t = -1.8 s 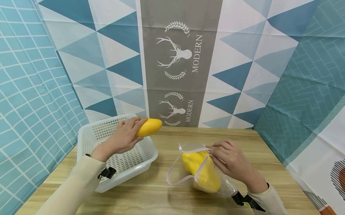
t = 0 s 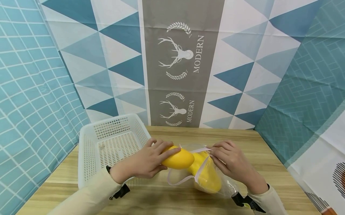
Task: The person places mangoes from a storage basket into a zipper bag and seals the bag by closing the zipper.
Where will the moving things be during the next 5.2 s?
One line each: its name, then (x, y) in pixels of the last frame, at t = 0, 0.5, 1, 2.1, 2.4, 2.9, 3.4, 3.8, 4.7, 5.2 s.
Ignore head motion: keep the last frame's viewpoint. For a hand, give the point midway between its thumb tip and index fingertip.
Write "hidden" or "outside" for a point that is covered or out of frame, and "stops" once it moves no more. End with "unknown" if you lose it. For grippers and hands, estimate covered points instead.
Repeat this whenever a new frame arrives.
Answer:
yellow-orange mango: (178, 158) (182, 165) (185, 169) (193, 173) (196, 177) (200, 181) (202, 185) stops
left hand: (171, 161) (176, 167) (180, 172) (188, 178) (190, 179) (194, 181) (195, 179) (192, 179) (180, 184) (175, 190)

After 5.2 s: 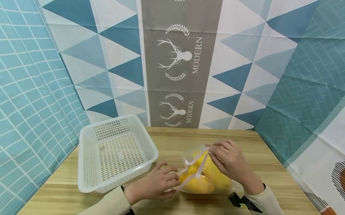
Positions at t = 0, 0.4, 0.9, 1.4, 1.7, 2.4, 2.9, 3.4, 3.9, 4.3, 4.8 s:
yellow-orange mango: (198, 184) (197, 182) (196, 181) (193, 176) (191, 173) (184, 163) (179, 160) (177, 162) (177, 166) stops
clear zipper bag with mangoes: (206, 174) (205, 173) (204, 172) (203, 171) (202, 169) (195, 164) (189, 161) (186, 161) stops
left hand: (174, 190) (171, 187) (171, 179) (171, 169) (170, 163) (167, 147) (164, 138) (164, 135) (164, 138) stops
right hand: (207, 155) (207, 155) (210, 153) (214, 149) (215, 146) (216, 139) (214, 135) (210, 136) (208, 139) (209, 137) (210, 141)

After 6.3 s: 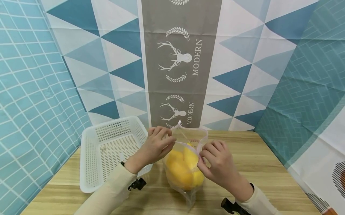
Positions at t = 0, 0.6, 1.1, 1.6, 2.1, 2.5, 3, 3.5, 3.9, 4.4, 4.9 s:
yellow-orange mango: (180, 171) (186, 171) (186, 171) (187, 171) (187, 171) (190, 172) (195, 170) (198, 167) (199, 166) stops
clear zipper bag with mangoes: (185, 164) (187, 161) (186, 161) (186, 160) (186, 160) (187, 159) stops
left hand: (172, 143) (165, 129) (169, 124) (169, 127) (167, 129) (164, 131) (161, 136) (156, 139) (153, 140) (151, 141) (150, 141)
right hand: (199, 158) (205, 154) (206, 154) (205, 154) (205, 154) (209, 153) (216, 149) (220, 145) (222, 142) stops

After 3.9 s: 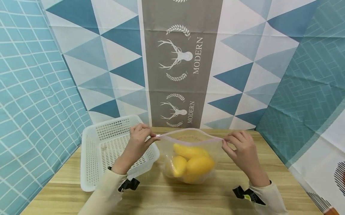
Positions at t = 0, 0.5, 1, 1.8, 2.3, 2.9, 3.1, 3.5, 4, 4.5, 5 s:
yellow-orange mango: (200, 165) (200, 164) (200, 164) (204, 164) (205, 163) (204, 163) (205, 163) (204, 163) (204, 165) (201, 167) (210, 162)
right hand: (223, 141) (223, 140) (223, 141) (229, 139) (229, 138) (228, 138) (228, 139) (219, 137) (204, 138) (187, 138) (169, 141)

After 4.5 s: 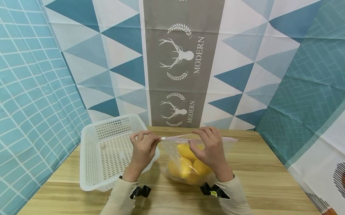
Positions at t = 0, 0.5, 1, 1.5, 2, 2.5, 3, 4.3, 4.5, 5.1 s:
yellow-orange mango: (202, 167) (211, 162) (211, 163) (210, 163) (211, 163) (211, 163) (213, 163) (202, 170) stops
right hand: (188, 138) (170, 140) (162, 140) (162, 140) (163, 141) (166, 141) (171, 141) (182, 142) (184, 142) (190, 141)

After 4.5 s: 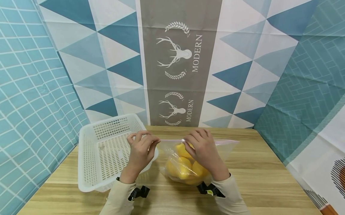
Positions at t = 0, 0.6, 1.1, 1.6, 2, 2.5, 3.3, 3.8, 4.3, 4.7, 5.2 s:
yellow-orange mango: (201, 169) (202, 168) (203, 167) (203, 165) (202, 164) (201, 162) (198, 162) stops
clear zipper bag with mangoes: (192, 160) (193, 160) (193, 160) (192, 159) (191, 159) (189, 157) stops
left hand: (156, 141) (156, 141) (155, 140) (154, 140) (153, 139) (150, 138) (148, 137) stops
right hand: (182, 141) (189, 141) (196, 140) (204, 140) (209, 139) (214, 139) (220, 138) stops

